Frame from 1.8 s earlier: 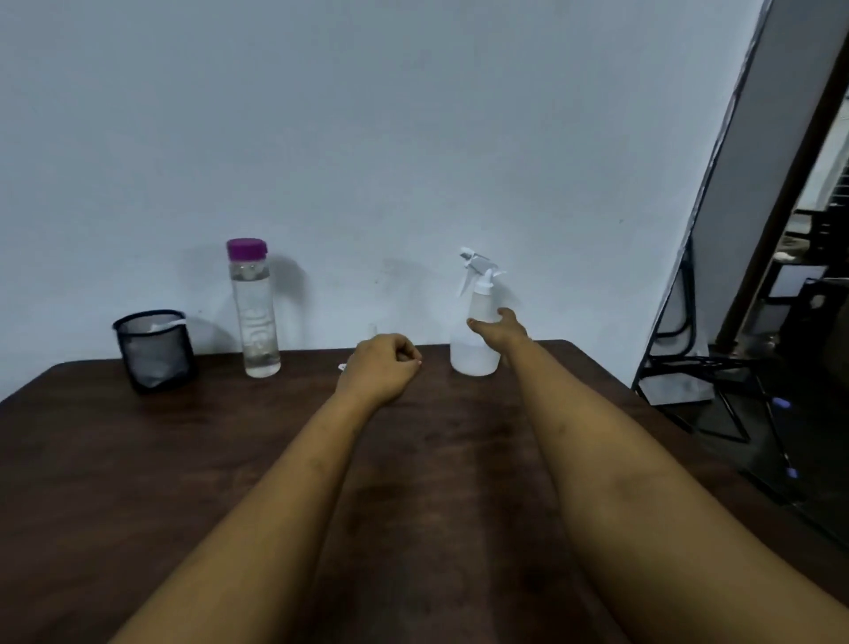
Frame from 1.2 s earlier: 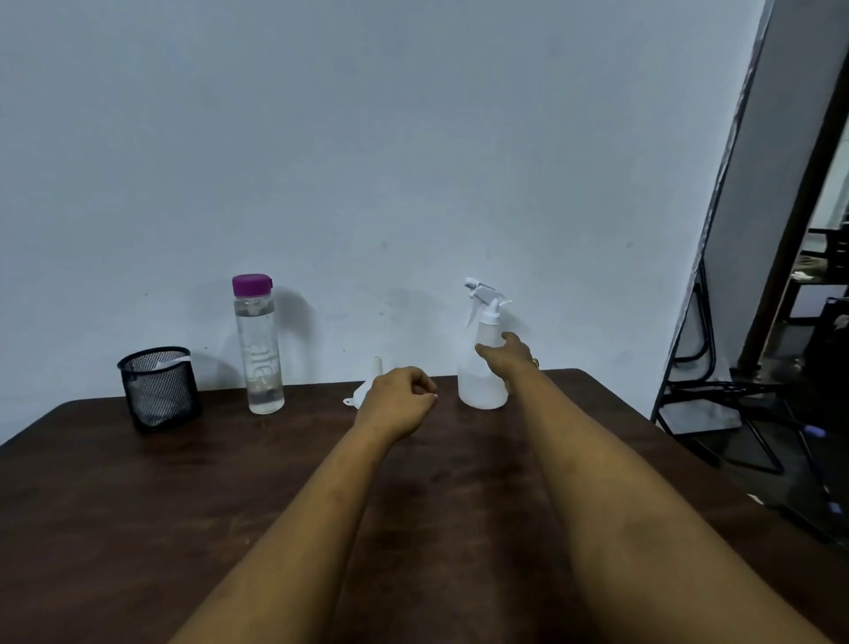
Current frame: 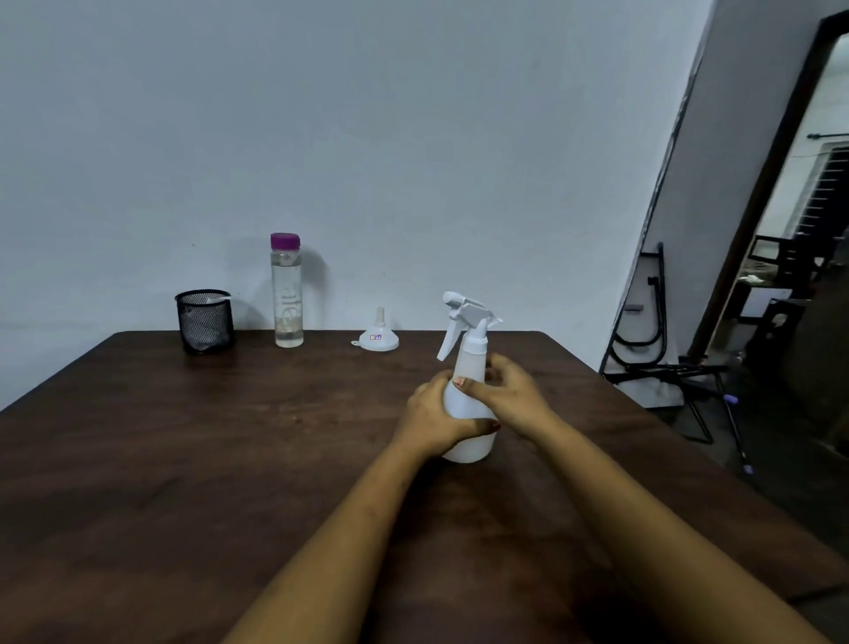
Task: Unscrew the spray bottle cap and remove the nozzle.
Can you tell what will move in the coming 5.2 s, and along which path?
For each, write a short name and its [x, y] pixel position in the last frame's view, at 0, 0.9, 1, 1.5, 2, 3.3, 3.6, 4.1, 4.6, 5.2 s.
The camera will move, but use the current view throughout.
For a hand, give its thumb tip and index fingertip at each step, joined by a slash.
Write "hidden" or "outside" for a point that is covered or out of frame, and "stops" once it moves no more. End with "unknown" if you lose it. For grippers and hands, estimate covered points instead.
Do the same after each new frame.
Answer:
translucent white spray bottle: [468, 412] [476, 438] [476, 439] [477, 438] [478, 439] [477, 437] [476, 437] [477, 435] [465, 411] [469, 401]
white trigger spray nozzle with tube: [468, 313] [484, 331] [484, 328] [481, 327] [485, 326] [482, 327] [485, 326] [484, 310] [517, 177] [609, 202]
left hand: [497, 419]/[467, 374] [498, 456]/[481, 401] [498, 458]/[480, 401] [499, 458]/[483, 401] [496, 455]/[482, 400] [498, 455]/[480, 397] [498, 457]/[480, 396] [499, 454]/[465, 397] [488, 425]/[455, 384] [492, 415]/[462, 375]
right hand: [453, 375]/[464, 361] [483, 360]/[475, 343] [494, 362]/[487, 340] [470, 361]/[494, 322] [503, 359]/[543, 311] [462, 365]/[509, 312] [481, 365]/[518, 311] [476, 347]/[514, 308] [515, 214]/[549, 178] [584, 217]/[639, 165]

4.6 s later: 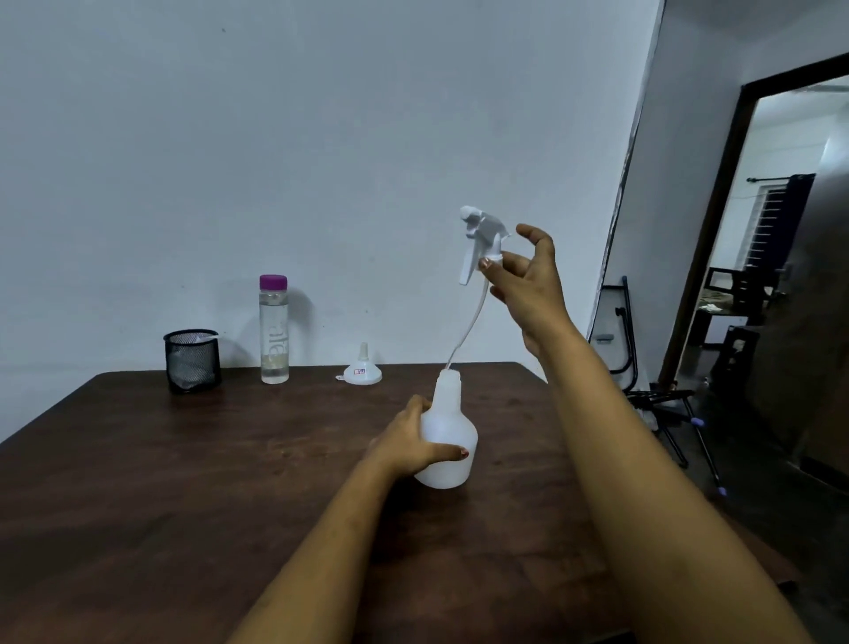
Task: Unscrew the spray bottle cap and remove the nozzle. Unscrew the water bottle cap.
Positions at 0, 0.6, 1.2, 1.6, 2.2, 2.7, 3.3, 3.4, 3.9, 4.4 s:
translucent white spray bottle: [447, 440] [451, 430] [451, 428] [453, 427] [452, 416] stops
white trigger spray nozzle with tube: [484, 230] [563, 250] [522, 458] stops
clear water bottle with lettering: [275, 336] [275, 336] [275, 336] [275, 336] [275, 336] [275, 336] [275, 336] [273, 333] [242, 355] [186, 430]
purple screw cap: [273, 283] [273, 283] [273, 283] [273, 283] [273, 283] [273, 283] [273, 283] [271, 282] [240, 293] [174, 340]
left hand: [468, 450]/[436, 414] [471, 441]/[443, 405] [465, 439]/[446, 402] [464, 437]/[425, 387] [304, 388]/[281, 359] [277, 385]/[271, 368] [270, 362]/[260, 345] [266, 360]/[255, 342] [243, 381]/[233, 345] [208, 461]/[190, 416]
right hand: [483, 262]/[511, 231] [542, 263]/[583, 221] [527, 438]/[507, 440] [520, 434]/[509, 437] [339, 374]/[323, 382] [347, 368]/[349, 352] [261, 336]/[283, 327] [254, 338]/[276, 329] [223, 367]/[243, 353] [159, 452]/[185, 425]

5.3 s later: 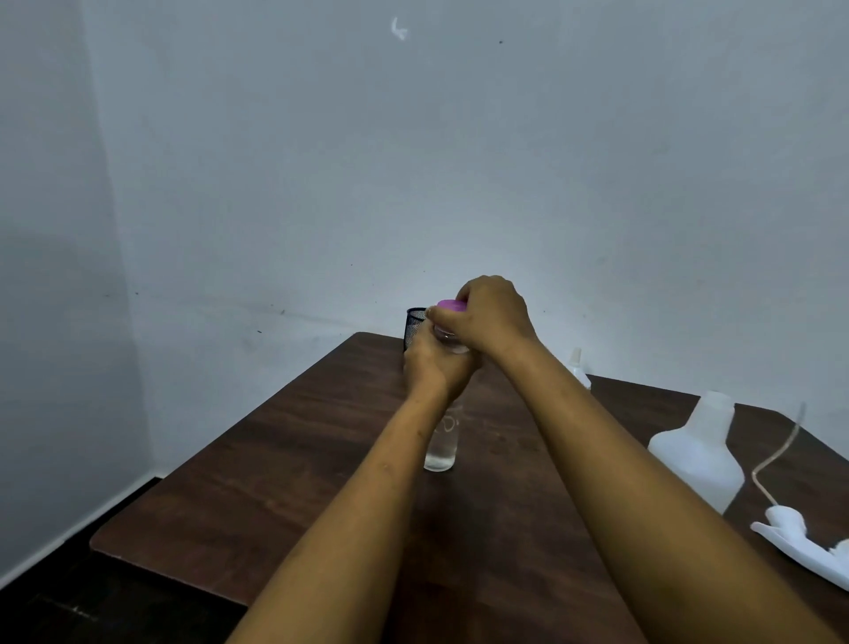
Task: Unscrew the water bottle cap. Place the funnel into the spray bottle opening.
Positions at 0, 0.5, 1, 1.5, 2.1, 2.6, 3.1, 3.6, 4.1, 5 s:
purple screw cap: [451, 307] [466, 322] [453, 305] [446, 318] [450, 311] [504, 273] [488, 399] [478, 414] stops
left hand: [479, 344]/[463, 329] [490, 363]/[479, 335] [482, 359]/[469, 332] [486, 358]/[473, 336] [483, 360]/[470, 336] [479, 359]/[466, 327] [474, 379]/[460, 349] [478, 373]/[415, 351] [560, 388]/[563, 376] [537, 395]/[541, 370]
right hand: [436, 309]/[463, 323] [411, 276]/[425, 295] [442, 309]/[445, 311] [422, 288]/[477, 316] [431, 329]/[431, 320] [483, 281]/[484, 258] [476, 406]/[501, 393] [474, 401]/[498, 386] [554, 389]/[563, 381] [550, 353]/[571, 345]

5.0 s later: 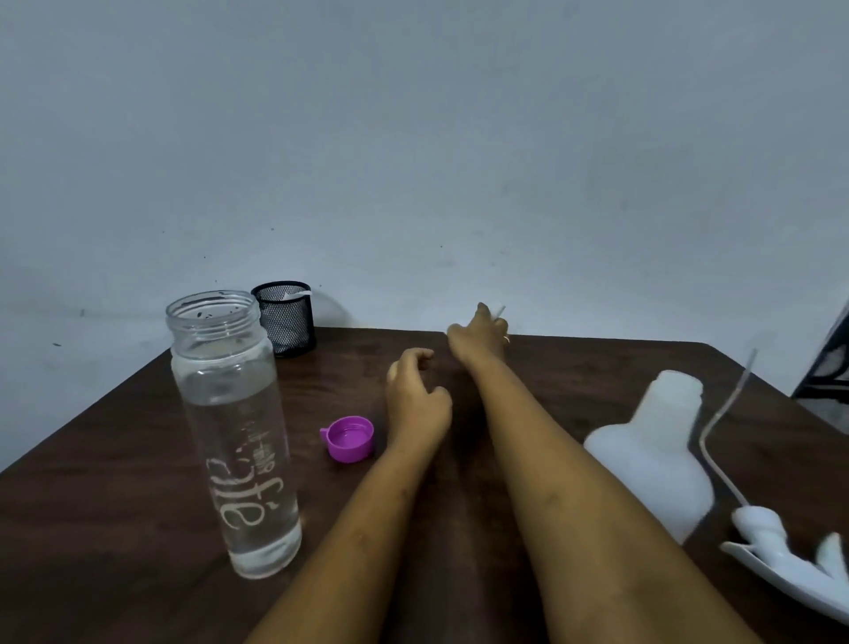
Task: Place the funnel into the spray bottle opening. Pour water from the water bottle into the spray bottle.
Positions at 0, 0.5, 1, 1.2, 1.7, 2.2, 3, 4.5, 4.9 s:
translucent white spray bottle: [654, 465] [654, 465] [654, 465] [654, 465] [673, 489] [664, 492] [515, 534] outside outside
clear water bottle with lettering: [240, 441] [240, 441] [240, 441] [240, 441] [240, 441] [240, 441] [240, 441] [374, 506] [594, 569]
small white funnel: [495, 323] [465, 312] [747, 277] [772, 306] [724, 322] [684, 343] [507, 341] [503, 331] [503, 331]
left hand: [432, 392]/[435, 354] [520, 391]/[405, 305] [664, 472]/[591, 369] [697, 488]/[599, 393] [715, 512]/[633, 410] [693, 504]/[620, 405] [547, 519]/[490, 423] [416, 591]/[370, 534] [514, 554]/[506, 500]
right hand: [451, 323]/[478, 306] [463, 260]/[449, 292] [786, 224]/[731, 268] [809, 261]/[759, 300] [764, 284]/[724, 318] [761, 274]/[664, 359] [480, 389]/[483, 375] [276, 510]/[370, 441] [541, 553]/[608, 477]

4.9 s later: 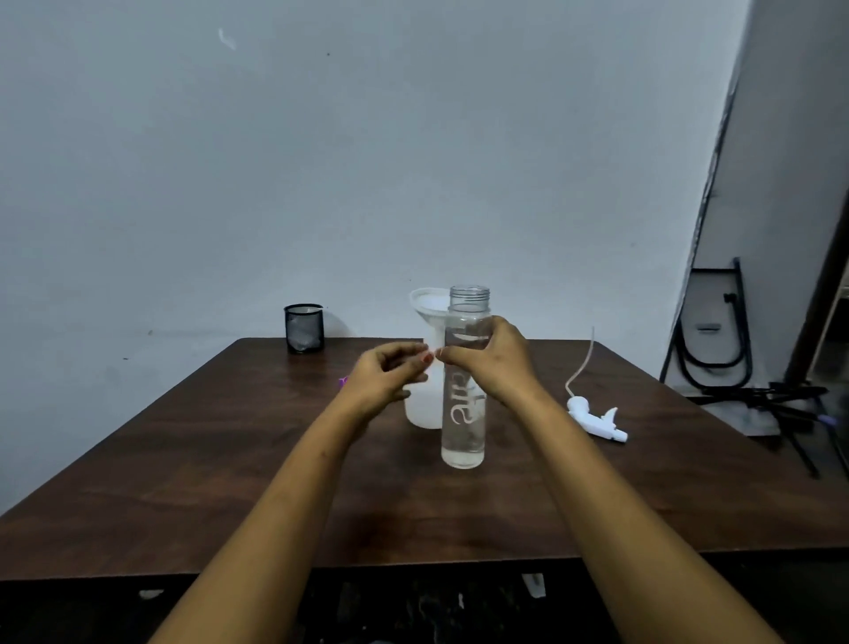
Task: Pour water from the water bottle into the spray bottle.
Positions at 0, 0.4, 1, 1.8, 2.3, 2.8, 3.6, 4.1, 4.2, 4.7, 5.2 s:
translucent white spray bottle: [426, 392] [426, 392] [434, 361] stops
clear water bottle with lettering: [466, 378] [527, 329] [508, 304] [518, 292] [518, 290] [521, 288] [521, 286] [520, 278] [523, 276] [526, 269] [529, 266]
left hand: [429, 357]/[429, 347] [449, 350]/[406, 323] [446, 355]/[432, 340] [443, 353]/[427, 335] stops
right hand: [437, 351]/[462, 332] [492, 310]/[516, 286] [491, 308]/[488, 274] [506, 300]/[489, 261] [507, 300]/[489, 261] [509, 300]/[490, 263] [505, 303]/[488, 265] [505, 292]/[487, 258] [506, 289]/[488, 257] [511, 285]/[492, 249] [513, 280]/[494, 245]

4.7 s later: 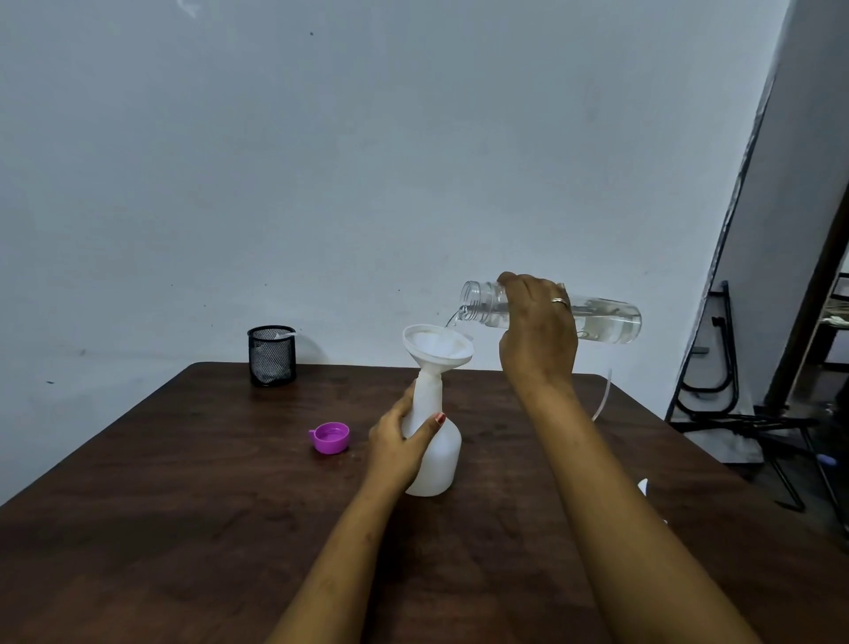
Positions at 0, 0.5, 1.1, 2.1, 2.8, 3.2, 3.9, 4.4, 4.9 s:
clear water bottle with lettering: [550, 312] [554, 308] [557, 308] [554, 304] [556, 298] stops

